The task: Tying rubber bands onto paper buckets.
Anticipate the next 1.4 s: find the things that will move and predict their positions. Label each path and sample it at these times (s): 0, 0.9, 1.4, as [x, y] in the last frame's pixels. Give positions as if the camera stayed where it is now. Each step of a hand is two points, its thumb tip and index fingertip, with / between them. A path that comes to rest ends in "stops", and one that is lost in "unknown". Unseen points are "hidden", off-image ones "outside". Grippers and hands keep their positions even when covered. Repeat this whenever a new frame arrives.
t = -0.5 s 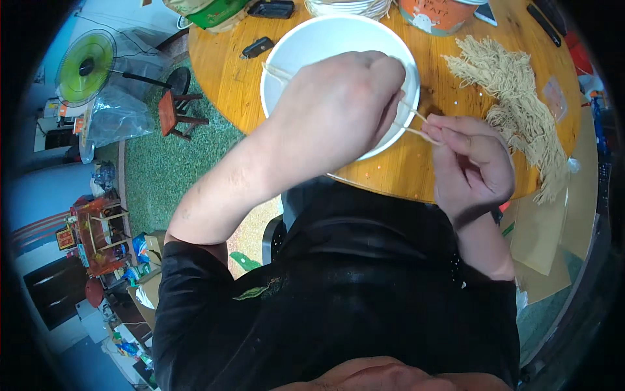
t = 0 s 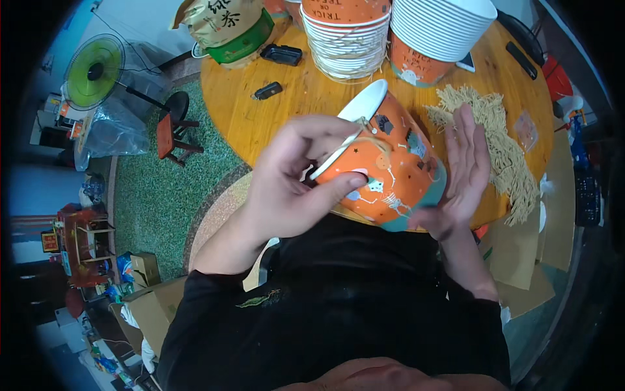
orange Halloween paper bucket with string handle: [385, 159] outside outside
left hand: [361, 181]/[352, 123] [277, 21]/[285, 16] [190, 68]/[201, 70]
right hand: [404, 220]/[474, 125] outside outside

